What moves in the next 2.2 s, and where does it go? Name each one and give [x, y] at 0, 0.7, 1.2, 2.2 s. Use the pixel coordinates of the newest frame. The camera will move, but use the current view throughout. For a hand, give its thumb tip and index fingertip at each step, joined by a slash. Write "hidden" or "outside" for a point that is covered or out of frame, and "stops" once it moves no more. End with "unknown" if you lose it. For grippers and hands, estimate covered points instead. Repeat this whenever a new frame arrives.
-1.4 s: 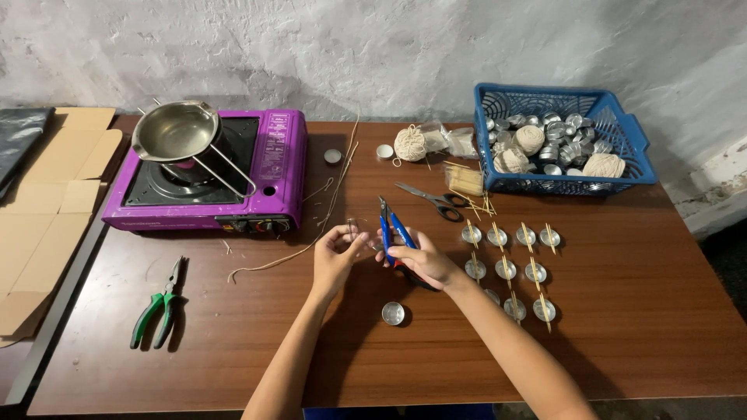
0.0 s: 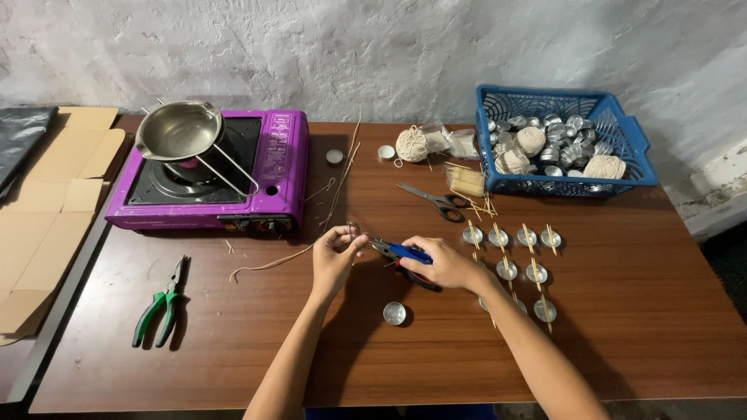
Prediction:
blue-handled wire cutters: [399, 251] [397, 251] [386, 249] [412, 233]
short candle wick with metal tab: [355, 231] [352, 230] [341, 226] [337, 223]
left hand: [369, 236]/[359, 231] [365, 235]/[356, 228] [353, 227]/[345, 224] [348, 232]/[335, 220]
right hand: [401, 264]/[401, 252] [400, 259]/[396, 254] [393, 253]/[397, 277] [413, 242]/[417, 224]

